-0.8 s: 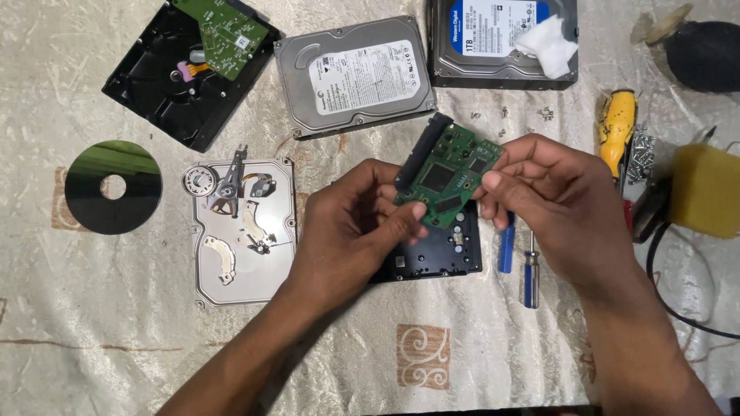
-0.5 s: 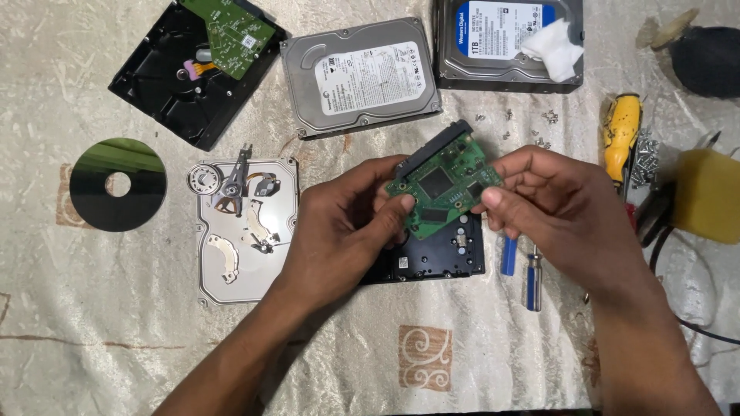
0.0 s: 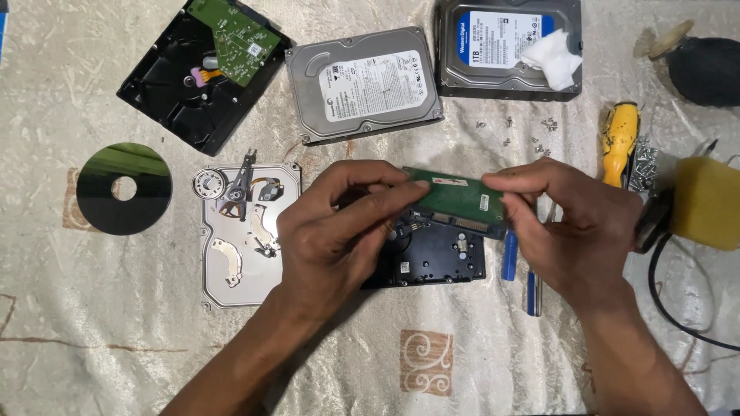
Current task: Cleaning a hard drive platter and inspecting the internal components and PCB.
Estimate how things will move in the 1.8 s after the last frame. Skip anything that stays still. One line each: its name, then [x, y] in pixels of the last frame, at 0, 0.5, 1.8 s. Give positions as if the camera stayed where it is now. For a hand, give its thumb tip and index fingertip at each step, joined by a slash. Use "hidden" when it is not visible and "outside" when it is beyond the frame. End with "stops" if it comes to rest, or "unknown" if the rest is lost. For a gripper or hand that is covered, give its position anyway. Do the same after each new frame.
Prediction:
green hard drive circuit board with black connector: [454, 202] [454, 208] [465, 188]
left hand: [389, 201]/[420, 185] [382, 200]/[415, 187] [451, 232]/[402, 142]
right hand: [500, 187]/[494, 183] [492, 187]/[499, 205] [442, 240]/[451, 213]

